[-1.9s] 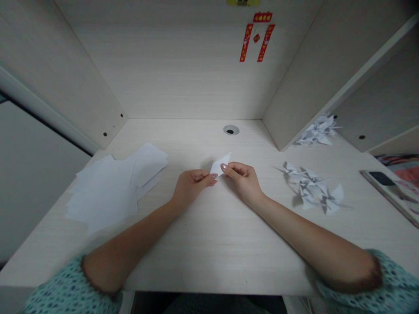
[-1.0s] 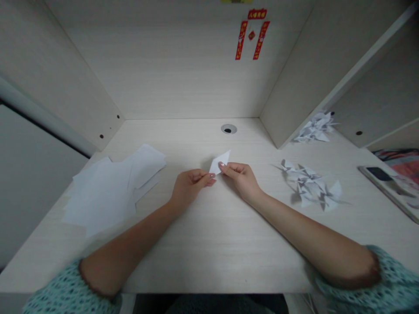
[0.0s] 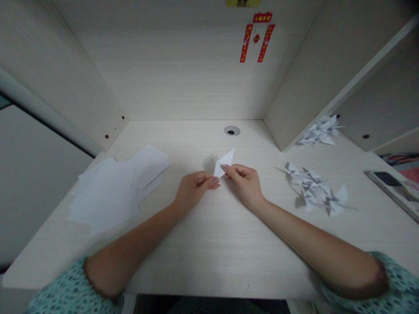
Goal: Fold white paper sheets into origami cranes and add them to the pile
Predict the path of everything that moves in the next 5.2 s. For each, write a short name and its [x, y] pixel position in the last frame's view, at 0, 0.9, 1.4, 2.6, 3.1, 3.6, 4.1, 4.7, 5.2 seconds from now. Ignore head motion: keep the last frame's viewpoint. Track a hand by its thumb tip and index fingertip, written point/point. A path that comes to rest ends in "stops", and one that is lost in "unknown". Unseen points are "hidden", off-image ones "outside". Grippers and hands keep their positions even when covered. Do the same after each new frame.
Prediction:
white folded origami paper: [223, 164] [218, 172] [215, 172] stops
left hand: [217, 178]/[217, 184] [211, 172]/[210, 160] [211, 171]/[205, 165] [214, 177]/[213, 167] [214, 176]/[213, 166] [214, 175]/[213, 166] [212, 175]/[213, 170] [213, 175]/[213, 169] [215, 177]/[215, 171]
right hand: [224, 167]/[223, 176] [224, 168]/[225, 178] [218, 176]/[219, 165] [217, 178]/[215, 168] [218, 177]/[215, 168] [217, 178]/[214, 169] [217, 179]/[214, 173] [217, 179]/[214, 176] [220, 175]/[217, 173]

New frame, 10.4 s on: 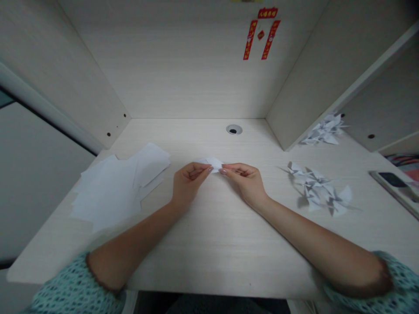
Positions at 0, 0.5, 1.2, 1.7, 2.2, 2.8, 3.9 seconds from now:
left hand: [213, 171]/[210, 168] [211, 169]/[209, 168] [211, 170]/[209, 169] [213, 170]/[210, 168] [213, 170]/[206, 170] [215, 172]/[197, 177] [216, 173]/[193, 172]
right hand: [222, 172]/[223, 167] [221, 172]/[221, 166] [222, 171]/[222, 166] [222, 172]/[221, 166] [223, 171]/[223, 167] [220, 174]/[225, 170] [217, 176]/[217, 178]

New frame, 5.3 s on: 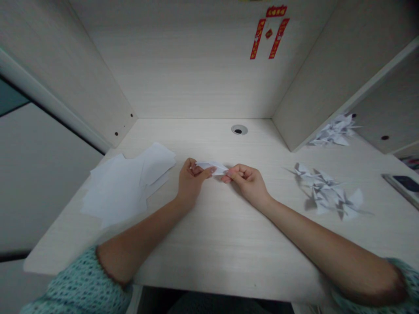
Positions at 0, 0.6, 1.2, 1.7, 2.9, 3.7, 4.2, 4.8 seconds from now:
left hand: [216, 168]/[197, 170] [216, 168]/[198, 165] [218, 171]/[213, 155] [218, 173]/[221, 170] [219, 173]/[219, 172] stops

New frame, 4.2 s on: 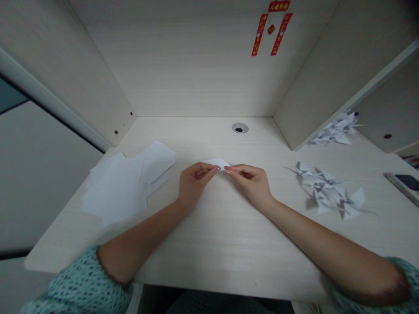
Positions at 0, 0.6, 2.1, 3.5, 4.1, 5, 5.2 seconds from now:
left hand: [219, 170]/[217, 170] [219, 170]/[217, 169] [219, 169]/[216, 169] [218, 169]/[216, 168] [218, 170]/[216, 168] [219, 170]/[210, 160] [220, 171]/[210, 164]

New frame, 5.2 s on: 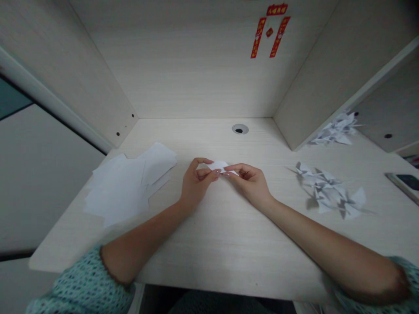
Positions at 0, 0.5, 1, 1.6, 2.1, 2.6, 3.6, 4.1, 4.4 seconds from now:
white folded origami paper: [219, 167] [221, 168] [222, 171] [220, 168] [218, 167] [217, 166] [220, 171] [222, 177] [221, 171]
left hand: [220, 171]/[211, 165] [221, 172]/[204, 172] [221, 174]/[205, 182] [219, 171]/[202, 180] [217, 169]/[201, 179] [216, 168]/[203, 170] [222, 174]/[212, 169] [227, 175]/[218, 169] [221, 170]/[215, 164]
right hand: [225, 175]/[224, 171] [224, 176]/[225, 162] [223, 178]/[227, 156] [224, 176]/[225, 158] [225, 175]/[226, 165] [224, 176]/[225, 165] [225, 174]/[223, 167] [224, 177]/[219, 166] [223, 179]/[221, 160]

